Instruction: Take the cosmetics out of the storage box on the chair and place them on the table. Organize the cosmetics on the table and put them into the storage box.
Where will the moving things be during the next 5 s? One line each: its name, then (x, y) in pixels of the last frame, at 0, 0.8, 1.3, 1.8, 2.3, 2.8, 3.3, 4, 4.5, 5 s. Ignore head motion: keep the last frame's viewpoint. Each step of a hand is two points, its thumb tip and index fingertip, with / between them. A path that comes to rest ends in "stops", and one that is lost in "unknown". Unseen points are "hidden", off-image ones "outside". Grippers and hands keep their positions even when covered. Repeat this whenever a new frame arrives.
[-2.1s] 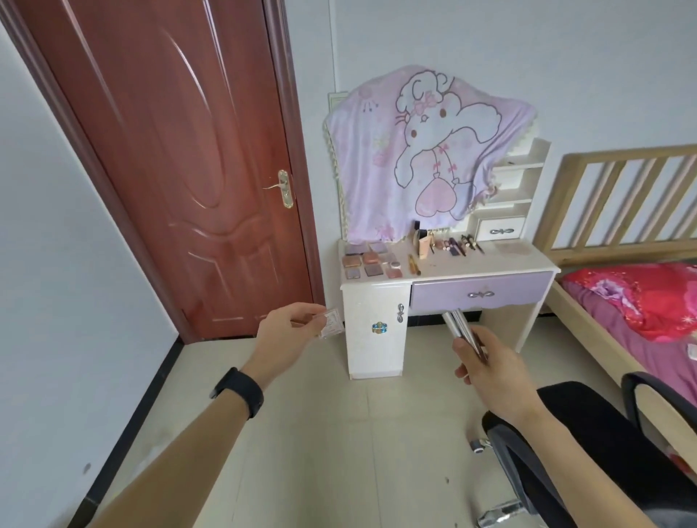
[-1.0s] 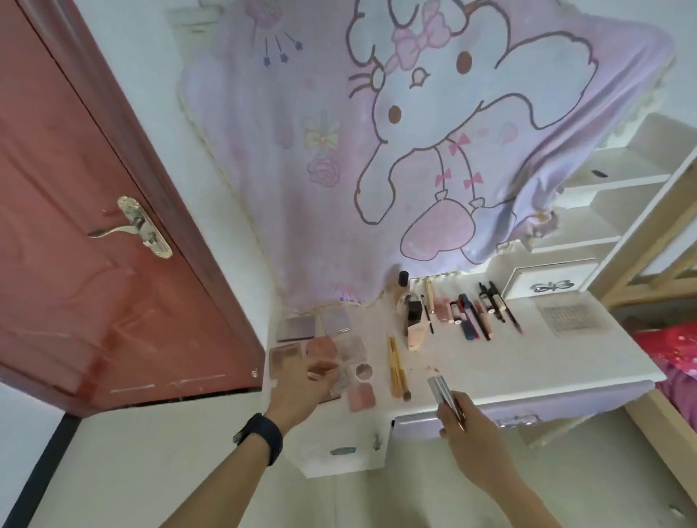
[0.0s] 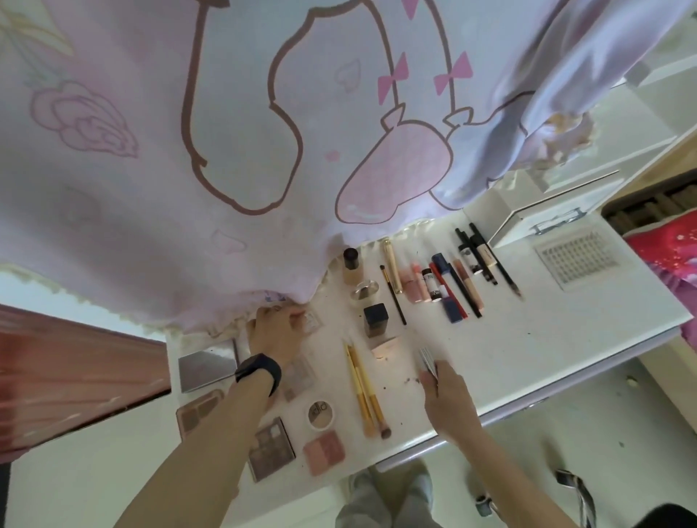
bunch of silver and brown makeup pens: (429, 366) (465, 389) (507, 321) (477, 273) (466, 276) (464, 273) stops
clear false eyelash case: (576, 257) (576, 257) (576, 257) (576, 257) (576, 257) (576, 257) (576, 257) (576, 257) (580, 259) (585, 283)
left hand: (296, 318)/(305, 310) (480, 378)/(470, 356) (502, 283)/(499, 282) (481, 299)/(462, 274) (469, 300)/(450, 279) (485, 312)/(461, 284) (485, 315)/(469, 287) (595, 298)/(585, 264) (592, 293)/(578, 263) (608, 322)/(582, 284)
right hand: (425, 371)/(427, 380) (468, 413)/(460, 420) (536, 336)/(527, 333) (499, 285)/(490, 281) (482, 290)/(483, 277) (494, 306)/(480, 289) (490, 304)/(477, 291) (642, 299)/(640, 280) (636, 307)/(630, 282) (642, 308)/(648, 272)

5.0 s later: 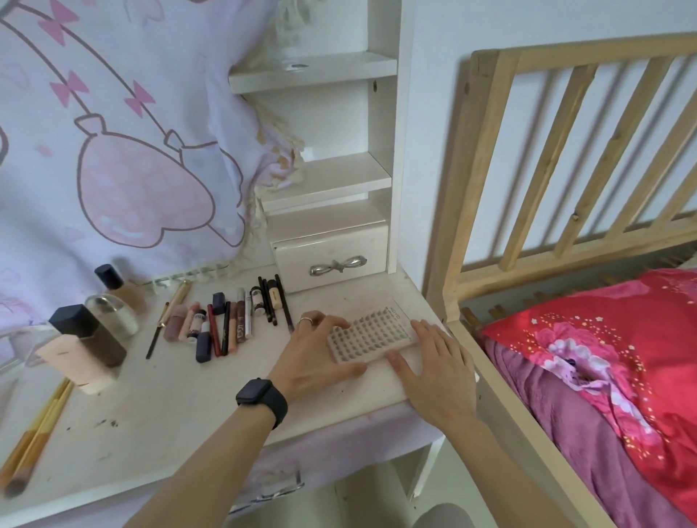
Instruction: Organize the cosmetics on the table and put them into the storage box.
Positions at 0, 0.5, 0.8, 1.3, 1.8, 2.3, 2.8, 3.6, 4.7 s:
clear false eyelash case: (370, 333) (361, 343) (347, 350) (320, 352) (304, 343) (281, 313) (319, 342) (342, 364) (380, 313)
left hand: (363, 367)/(348, 324) (337, 341)/(336, 329) (320, 344)/(317, 334) (310, 349)/(280, 296) (294, 322)/(276, 274) (260, 295)/(251, 274) (267, 327)/(272, 316) (303, 331)/(307, 316) (367, 322)/(332, 289)
right hand: (395, 348)/(418, 315) (397, 344)/(397, 335) (377, 357)/(370, 350) (337, 366)/(332, 364) (296, 342)/(284, 314) (305, 332)/(308, 332) (377, 291)/(349, 316) (401, 337)/(396, 330) (407, 286)/(420, 272)

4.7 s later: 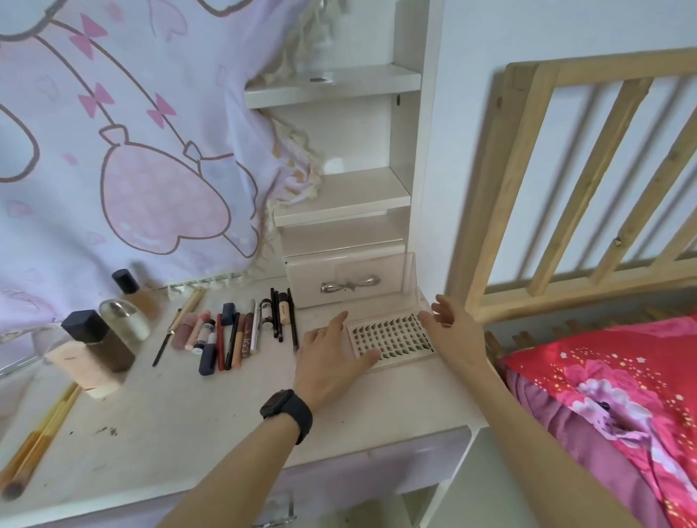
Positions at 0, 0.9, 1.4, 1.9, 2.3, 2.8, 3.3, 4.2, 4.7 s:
long black makeup pencil: (293, 319) (293, 319) (293, 319) (279, 328) (286, 354) (257, 417) (277, 445) (182, 362) (285, 359)
left hand: (375, 348)/(341, 309) (374, 355)/(351, 312) (248, 401)/(252, 370) (214, 417)/(215, 379) (216, 416)/(216, 380) (247, 383)/(244, 368) (273, 453)/(284, 434) (170, 380)/(180, 364) (280, 324)/(279, 330)
right hand: (422, 311)/(437, 296) (423, 347)/(436, 319) (341, 404)/(344, 375) (288, 354)/(310, 358) (319, 384)/(326, 397) (314, 473)/(313, 489) (309, 442)/(296, 467) (379, 409)/(369, 420) (331, 369)/(329, 369)

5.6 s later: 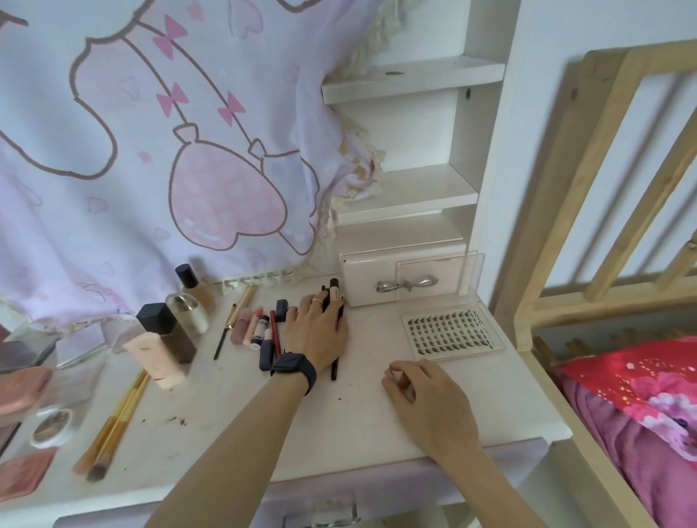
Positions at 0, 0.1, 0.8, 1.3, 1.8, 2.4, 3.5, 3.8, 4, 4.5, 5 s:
clear false eyelash case: (450, 332) (450, 332) (450, 332) (450, 332) (450, 331) (471, 310) (476, 336) (463, 334) (458, 334) (432, 367) (413, 386)
long black makeup pencil: (337, 343) (340, 342) (345, 321) stops
left hand: (342, 315)/(339, 294) (344, 313)/(336, 289) (338, 371)/(341, 350) (344, 368)/(341, 341) (437, 365)/(432, 309) (460, 317)/(447, 311) (467, 352)/(470, 330) (455, 356)/(466, 333) (447, 360)/(461, 334) (441, 384)/(438, 326) (422, 407)/(414, 322)
right hand: (385, 377)/(388, 368) (385, 376)/(389, 369) (355, 359)/(355, 347) (358, 360)/(349, 333) (459, 367)/(495, 327) (482, 342)/(497, 323) (480, 334)/(500, 296) (466, 335)/(486, 290) (456, 338)/(479, 292) (437, 373)/(437, 310) (418, 417)/(409, 319)

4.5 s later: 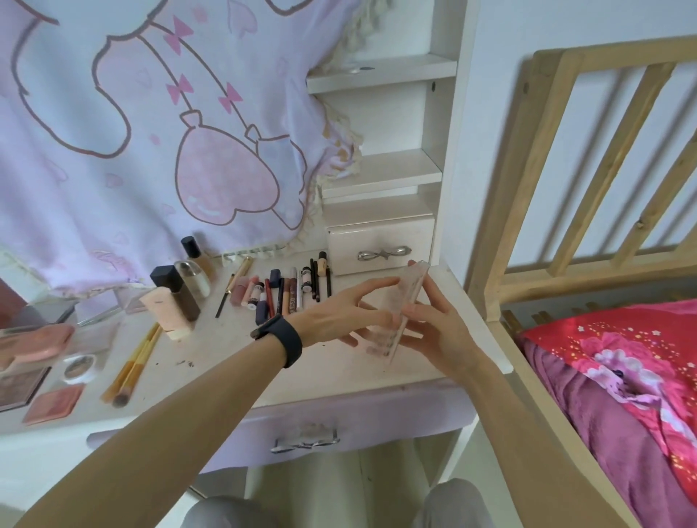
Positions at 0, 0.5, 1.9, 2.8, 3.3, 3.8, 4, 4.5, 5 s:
clear false eyelash case: (397, 312) (378, 323) (418, 296) stops
beige makeup tube with black cap: (322, 265) (322, 265) (322, 265) (322, 265) (322, 265) (322, 265) (321, 266) (323, 263) (391, 317)
left hand: (399, 317)/(401, 277) (382, 331)/(380, 272) (399, 231)/(407, 225) (316, 314)/(320, 297) (288, 331)/(284, 304) (286, 333)/(278, 304) (285, 333)/(277, 303) (286, 333)/(282, 304) (352, 321)/(349, 297)
right hand: (397, 310)/(402, 265) (376, 333)/(375, 266) (438, 304)/(459, 284) (408, 333)/(409, 308) (321, 312)/(334, 298) (315, 286)/(314, 273) (319, 279)/(322, 273) (316, 263)/(328, 264) (381, 330)/(375, 320)

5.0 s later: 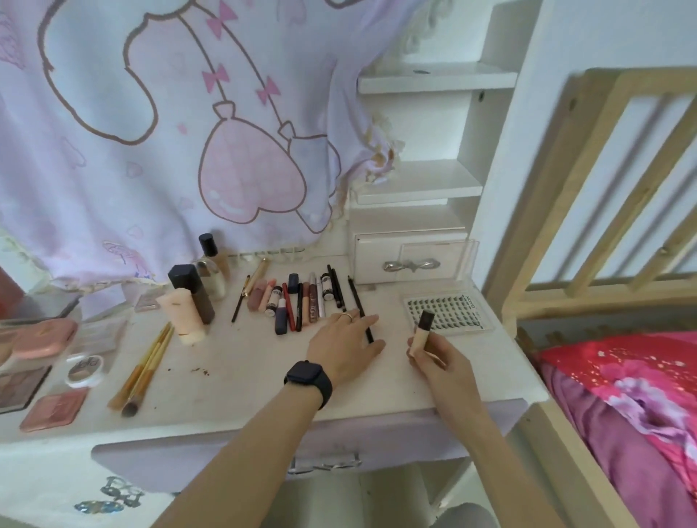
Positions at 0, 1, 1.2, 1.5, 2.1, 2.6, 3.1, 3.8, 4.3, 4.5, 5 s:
beige makeup tube with black cap: (420, 334) (375, 298) (385, 319) (386, 324) (403, 346) (402, 373) (387, 358) (385, 365) (387, 348) (379, 340) (368, 326)
left hand: (381, 336)/(376, 309) (367, 336)/(358, 311) (367, 336)/(358, 313) (367, 334)/(358, 313) (400, 350)/(410, 338) (395, 347)/(408, 346) (389, 354)/(391, 349) (382, 370)/(385, 354) (387, 355)/(390, 339) (377, 342)/(380, 328) (364, 333)/(370, 319)
right hand: (414, 348)/(409, 338) (373, 296)/(376, 302) (368, 322)/(389, 335) (367, 325)/(388, 340) (421, 355)/(414, 347) (413, 378)/(392, 398) (397, 364)/(369, 382) (396, 357)/(395, 361) (398, 343)/(392, 357) (399, 350)/(397, 331) (417, 339)/(411, 316)

